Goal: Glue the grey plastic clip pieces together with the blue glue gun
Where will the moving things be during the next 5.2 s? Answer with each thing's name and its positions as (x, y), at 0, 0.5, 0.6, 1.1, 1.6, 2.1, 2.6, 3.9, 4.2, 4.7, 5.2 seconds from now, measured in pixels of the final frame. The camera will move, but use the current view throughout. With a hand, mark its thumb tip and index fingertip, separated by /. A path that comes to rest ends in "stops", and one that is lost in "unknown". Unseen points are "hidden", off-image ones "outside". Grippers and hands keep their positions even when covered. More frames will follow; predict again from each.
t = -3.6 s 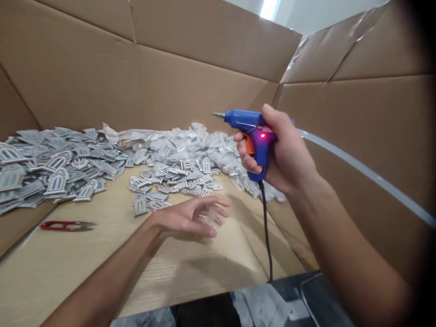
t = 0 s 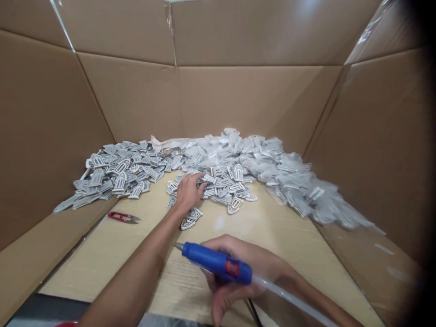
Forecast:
blue glue gun: (217, 263) (257, 190) (257, 189) (236, 204) (256, 188) (250, 190) (245, 190) (250, 191) (252, 186) (244, 193) (244, 193)
grey arched clip piece: (201, 182) (204, 183) (217, 190) (224, 209) (227, 192) (228, 191) (227, 191) (227, 191) (214, 191) (218, 192) (219, 193)
left hand: (204, 183)/(205, 175) (215, 181)/(210, 186) (223, 189)/(217, 192) (234, 221)/(230, 219) (228, 191)/(225, 185) (235, 193)/(233, 187) (231, 193)/(233, 190) (236, 196)/(225, 185) (223, 186)/(215, 181) (230, 197)/(227, 190) (230, 197)/(228, 189)
right hand: outside/(217, 281) (236, 194)/(243, 196) (236, 193)/(243, 193) (227, 211)/(231, 209) (238, 191)/(244, 192) (234, 192)/(241, 193) (236, 195)/(240, 195) (229, 196)/(240, 195) (245, 184)/(236, 192) (238, 189)/(241, 211) (237, 190)/(241, 207)

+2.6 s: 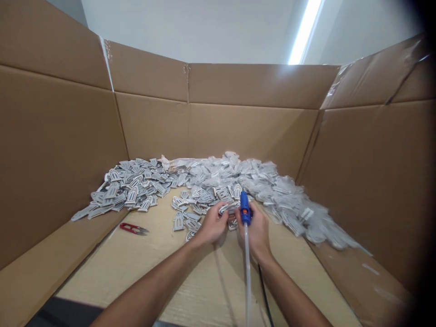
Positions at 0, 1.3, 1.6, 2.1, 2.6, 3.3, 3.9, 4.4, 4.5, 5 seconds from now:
blue glue gun: (245, 207) (249, 208) (251, 204) (243, 210) (244, 210) (236, 218) (258, 205) (260, 202) (265, 201) (262, 205)
grey arched clip piece: (229, 208) (228, 208) (216, 208) (220, 208) (221, 209) (219, 208) (232, 216) (234, 220) (230, 215) (220, 206)
left hand: (232, 209)/(234, 208) (237, 212)/(227, 202) (225, 203)/(218, 198) (231, 213)/(229, 206) (231, 213)/(229, 205) (225, 212)/(226, 211) (237, 219)/(232, 221) (240, 221)/(235, 224) (234, 217)/(230, 221) (224, 200)/(217, 201)
right hand: (236, 212)/(240, 212) (231, 212)/(240, 212) (244, 201)/(237, 209) (239, 206)/(241, 227) (237, 207)/(241, 224) (227, 223)/(231, 226) (254, 196)/(246, 209) (255, 196)/(249, 210) (263, 194)/(254, 208) (269, 199)/(253, 217)

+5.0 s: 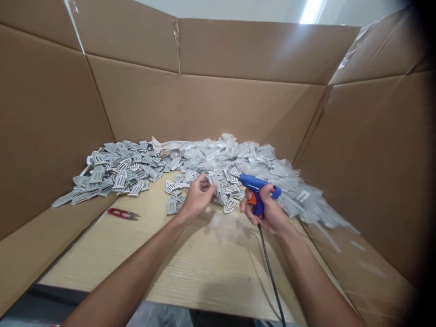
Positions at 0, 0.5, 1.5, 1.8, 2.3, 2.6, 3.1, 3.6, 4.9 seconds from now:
blue glue gun: (259, 188) (250, 191) (239, 197) (255, 186) (257, 186) (261, 186) (253, 188) (256, 188) (221, 208)
grey arched clip piece: (215, 189) (218, 190) (216, 192) (223, 194) (230, 203) (232, 209) (233, 211) (207, 206) hidden
left hand: (219, 184)/(212, 185) (222, 185)/(214, 189) (221, 191)/(214, 193) (228, 195)/(223, 199) (234, 203)/(228, 212) (235, 209)/(230, 216) (233, 211)/(231, 217) (207, 205)/(198, 208) (198, 188)/(195, 177)
right hand: (268, 181)/(249, 200) (249, 189)/(242, 204) (228, 200)/(234, 205) (243, 183)/(241, 192) (249, 180)/(247, 199) (253, 177)/(244, 192) (241, 182)/(239, 199) (246, 183)/(248, 196) (222, 219)/(221, 216)

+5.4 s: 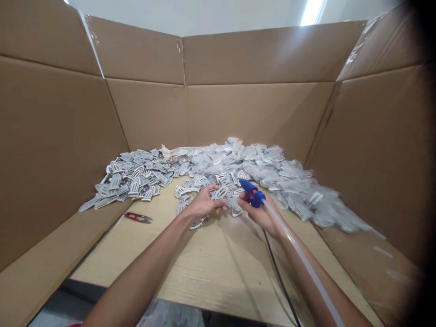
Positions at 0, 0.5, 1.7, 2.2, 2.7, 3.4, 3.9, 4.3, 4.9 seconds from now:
blue glue gun: (252, 192) (250, 191) (252, 196) (246, 199) (243, 202) (258, 189) (261, 189) (257, 194) (250, 198)
grey arched clip piece: (219, 193) (231, 200) (222, 192) (222, 194) (221, 195) (237, 203) (239, 201) (225, 195) (225, 196)
left hand: (232, 200)/(223, 190) (242, 205)/(238, 200) (230, 196)/(224, 190) (233, 198)/(229, 192) (229, 201)/(228, 193) (241, 210)/(233, 206) (242, 203)/(236, 206) (227, 190)/(220, 195) (227, 191)/(220, 194)
right hand: (237, 199)/(241, 198) (239, 201)/(243, 199) (243, 196)/(240, 207) (237, 202)/(238, 212) (235, 206)/(236, 212) (246, 188)/(243, 195) (250, 185)/(248, 193) (248, 192)/(240, 201) (241, 194)/(242, 214)

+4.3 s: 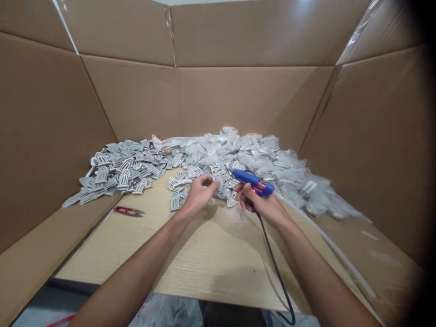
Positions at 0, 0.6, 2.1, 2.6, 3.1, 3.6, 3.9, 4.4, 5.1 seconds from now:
blue glue gun: (253, 183) (246, 188) (257, 179) (257, 180) (258, 180) (254, 183) (242, 192) (236, 200) (256, 182)
grey arched clip piece: (219, 186) (220, 187) (226, 202) (227, 207) (225, 210) (145, 138) hidden hidden hidden
grey arched clip piece: hidden hidden hidden hidden hidden hidden hidden (194, 175) (225, 184)
left hand: (222, 180)/(214, 186) (222, 182)/(215, 185) (231, 200)/(227, 207) (234, 207)/(228, 213) (232, 210)/(227, 216) (164, 153)/(155, 153) (202, 185)/(207, 173) (201, 173)/(199, 171) (223, 179)/(221, 181)
right hand: (243, 182)/(235, 191) (236, 185)/(237, 204) (246, 174)/(240, 185) (248, 174)/(237, 186) (249, 174)/(243, 186) (241, 180)/(243, 192) (235, 206)/(239, 204) (238, 213)/(238, 208) (236, 190)/(247, 194)

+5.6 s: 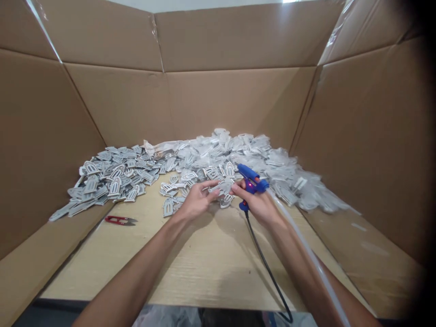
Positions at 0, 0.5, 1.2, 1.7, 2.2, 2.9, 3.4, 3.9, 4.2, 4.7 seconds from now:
blue glue gun: (251, 180) (248, 181) (246, 181) (243, 185) (237, 183) (233, 186) (232, 188) (226, 195) (246, 179) (249, 181)
grey arched clip piece: (221, 188) (216, 189) (220, 189) (209, 188) (202, 184) (207, 184) (208, 184) (208, 185) (212, 188) (222, 189)
left hand: (225, 191)/(225, 187) (224, 192)/(217, 186) (225, 186)/(221, 188) (219, 187)/(206, 180) (214, 185)/(201, 177) (219, 188)/(214, 182) (218, 188)/(211, 182) (217, 190)/(209, 180) (222, 188)/(210, 183) (229, 189)/(220, 193)
right hand: (231, 185)/(240, 191) (229, 186)/(237, 192) (229, 189)/(235, 190) (231, 194)/(236, 195) (227, 187)/(228, 191) (226, 188)/(225, 199) (223, 192)/(234, 208) (219, 202)/(222, 203) (233, 181)/(234, 189) (239, 175)/(238, 186)

